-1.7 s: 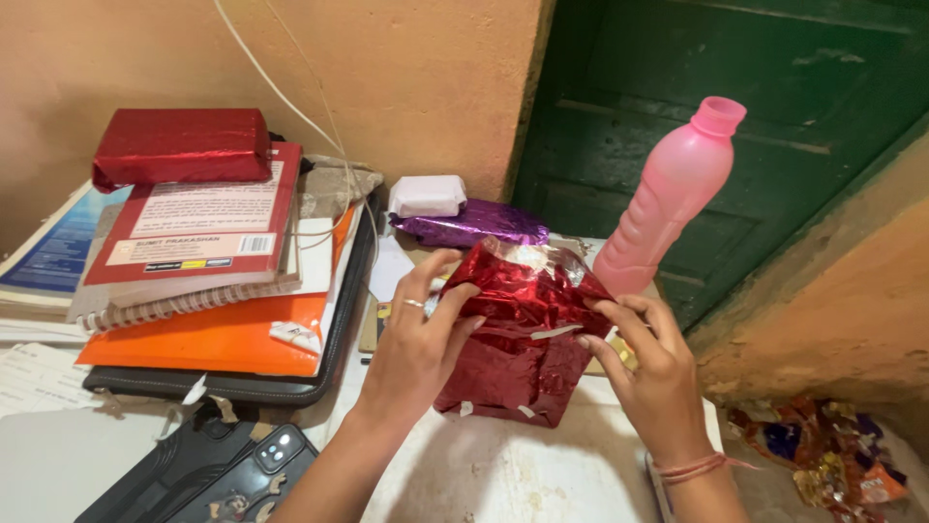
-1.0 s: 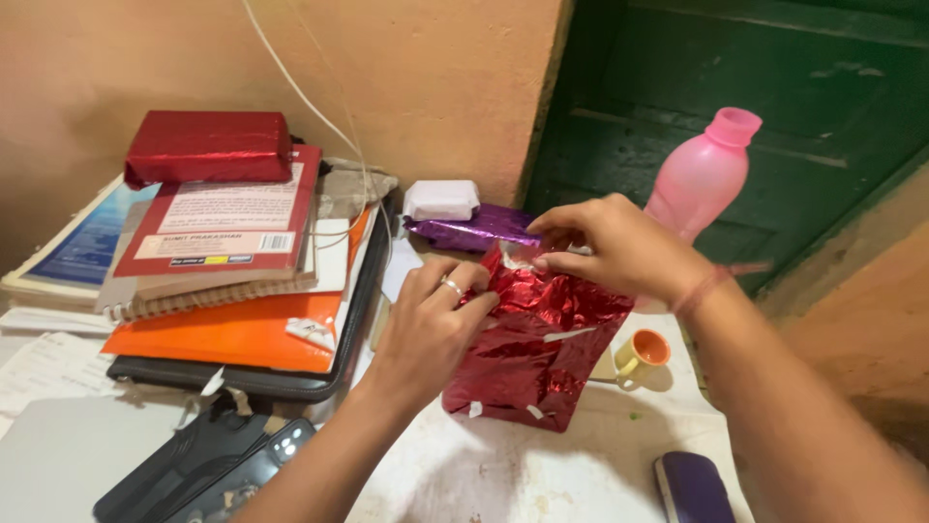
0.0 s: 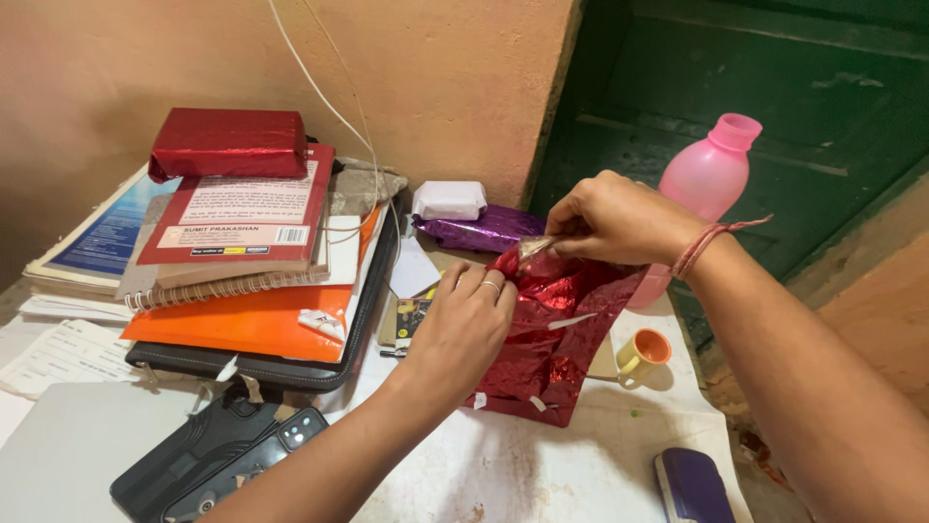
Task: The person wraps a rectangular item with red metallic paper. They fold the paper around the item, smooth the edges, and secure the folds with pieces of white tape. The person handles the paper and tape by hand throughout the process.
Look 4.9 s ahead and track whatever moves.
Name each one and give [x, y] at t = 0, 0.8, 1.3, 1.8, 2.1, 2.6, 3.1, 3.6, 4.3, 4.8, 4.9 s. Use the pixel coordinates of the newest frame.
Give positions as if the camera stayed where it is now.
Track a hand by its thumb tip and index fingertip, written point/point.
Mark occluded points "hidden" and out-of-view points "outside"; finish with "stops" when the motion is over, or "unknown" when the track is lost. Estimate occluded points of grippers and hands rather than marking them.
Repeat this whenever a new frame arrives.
red metallic paper package: [544, 331] [543, 331] [541, 331] [534, 335] [537, 336] [529, 343] [532, 344] [533, 339] [534, 339] [538, 345] [537, 348]
left hand: [490, 312]/[501, 290] [506, 299]/[500, 285] [515, 309]/[510, 291] [521, 314]/[512, 294] [539, 315]/[523, 290] [577, 263]/[593, 249] [564, 253]/[587, 240] [503, 324]/[485, 248] [496, 314]/[504, 279] [503, 308]/[509, 285] [506, 306]/[511, 284]
right hand: [560, 248]/[557, 239] [572, 235]/[567, 210] [604, 332]/[603, 295] [586, 326]/[580, 290] [608, 323]/[586, 303] [607, 328]/[593, 318] [604, 327]/[587, 314] [607, 317]/[591, 305] [637, 286]/[640, 255] [615, 327]/[601, 294] [608, 327]/[596, 300]

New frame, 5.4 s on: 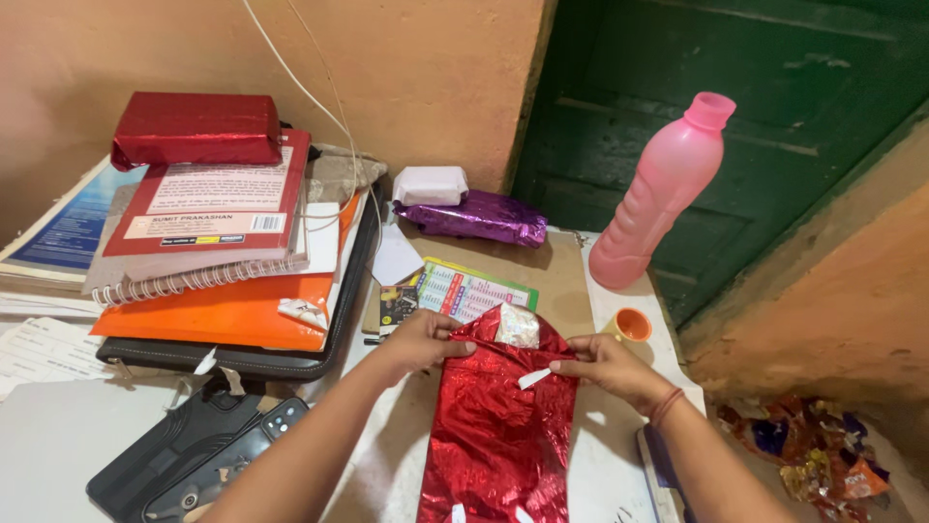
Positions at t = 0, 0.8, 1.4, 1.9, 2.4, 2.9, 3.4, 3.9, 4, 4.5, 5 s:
red metallic paper package: [502, 421] [506, 443] [500, 465] [501, 474] [502, 484] [504, 494] [509, 476] [509, 474] [509, 477] [488, 473] [500, 471]
piece of white tape: [232, 381] [232, 381] [232, 381] [232, 381] [232, 381] [232, 381] [232, 381] [233, 393] [260, 406] [493, 431] [496, 428]
left hand: [475, 350]/[475, 340] [482, 366]/[486, 348] [467, 383]/[480, 370] [463, 400]/[477, 383] [492, 432]/[494, 394] [493, 457]/[488, 405] [488, 475]/[489, 423] [488, 473]/[492, 411] [487, 473]/[492, 410] [474, 430]/[476, 402] [477, 429]/[481, 399]
right hand: [554, 367]/[545, 360] [544, 368]/[539, 362] [544, 406]/[537, 391] [550, 421]/[533, 399] [551, 436]/[527, 407] [540, 453]/[531, 423] [349, 383]/[352, 373] [220, 383]/[228, 374] [251, 386]/[261, 379] [514, 425]/[514, 415] [494, 432]/[495, 422]

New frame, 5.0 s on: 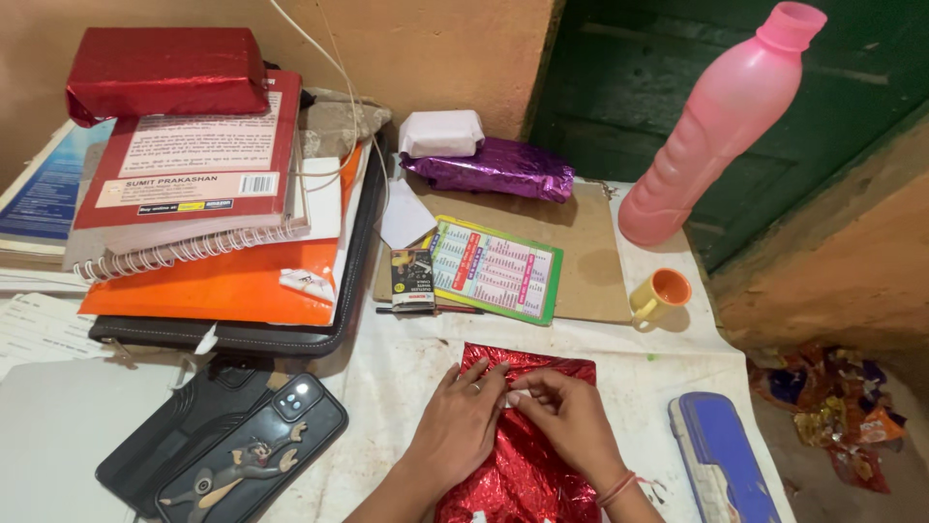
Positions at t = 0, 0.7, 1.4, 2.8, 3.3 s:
piece of white tape: [515, 395] [543, 382] [539, 391] [511, 379] [537, 391]
left hand: [497, 400]/[499, 368] [493, 411]/[501, 383] [495, 414]/[504, 392] [495, 383]/[500, 369] [472, 417]/[506, 370]
right hand: [514, 400]/[514, 389] [550, 380]/[546, 376] [542, 383]/[549, 387] [513, 388]/[513, 387] [544, 388]/[547, 393]

